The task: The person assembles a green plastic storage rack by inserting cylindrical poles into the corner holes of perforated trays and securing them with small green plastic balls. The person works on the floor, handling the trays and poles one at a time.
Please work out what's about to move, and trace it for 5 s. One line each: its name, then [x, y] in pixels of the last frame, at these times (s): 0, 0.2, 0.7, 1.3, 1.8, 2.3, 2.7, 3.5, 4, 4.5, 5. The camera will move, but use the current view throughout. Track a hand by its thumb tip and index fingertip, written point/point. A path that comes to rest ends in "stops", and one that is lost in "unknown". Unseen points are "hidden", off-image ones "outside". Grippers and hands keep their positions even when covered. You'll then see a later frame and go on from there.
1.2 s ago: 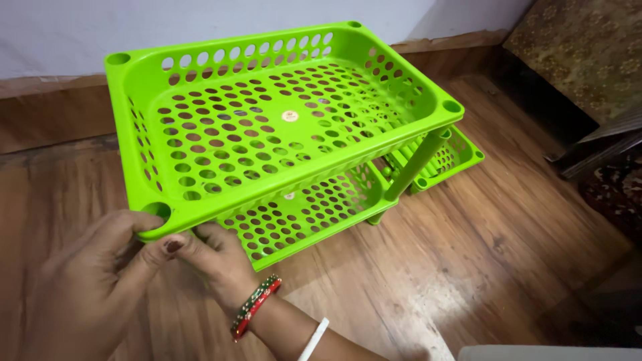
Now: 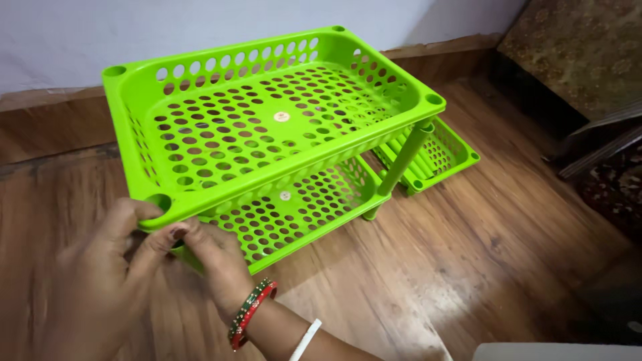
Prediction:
green perforated plastic tray: [273, 122] [271, 123] [270, 123] [259, 129] [236, 130] [237, 128] [234, 110] [260, 121] [267, 120] [272, 126] [276, 126]
green rack base tray with upright poles: [286, 204] [286, 202] [285, 201] [282, 203] [253, 213] [255, 208] [259, 196] [275, 201] [281, 206] [283, 209] [286, 211]
left hand: [171, 228]/[153, 216] [173, 234]/[149, 213] [176, 228]/[137, 174] [211, 261]/[179, 193] [86, 186]/[31, 163] [87, 182]/[66, 156] [113, 215]/[94, 173] [160, 232]/[155, 181] [169, 238]/[171, 191] [191, 246]/[181, 194] [196, 244]/[194, 196]
right hand: [195, 223]/[170, 236] [213, 217]/[197, 222] [233, 165]/[251, 165] [284, 173]/[269, 179] [306, 158]/[283, 171] [295, 190]/[313, 146] [325, 150]/[315, 122] [194, 254]/[212, 227] [196, 231]/[189, 212] [206, 239]/[192, 216] [208, 236]/[201, 210]

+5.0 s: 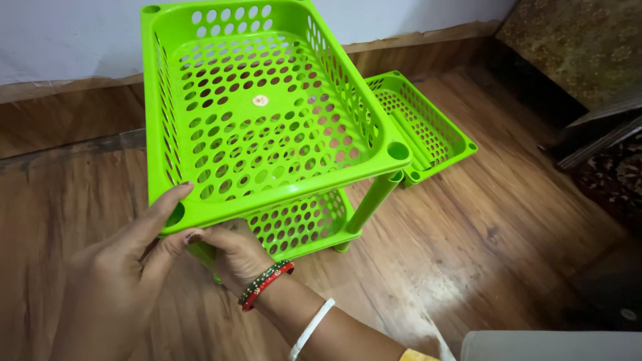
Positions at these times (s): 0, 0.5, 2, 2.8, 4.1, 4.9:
green perforated plastic tray: [263, 112] [264, 109] [267, 86] [271, 94] [247, 86] [236, 89]
green rack base tray with upright poles: [278, 201] [279, 199] [295, 171] [300, 157] [278, 163] [266, 178]
left hand: [183, 237]/[178, 187] [192, 233]/[187, 189] [270, 214]/[287, 162] [269, 211]/[265, 174] [291, 192]/[281, 156] [232, 176]/[203, 131]
right hand: [196, 228]/[190, 201] [202, 225]/[193, 205] [297, 213]/[283, 190] [298, 207]/[285, 197] [332, 177]/[301, 181] [338, 140]/[331, 138]

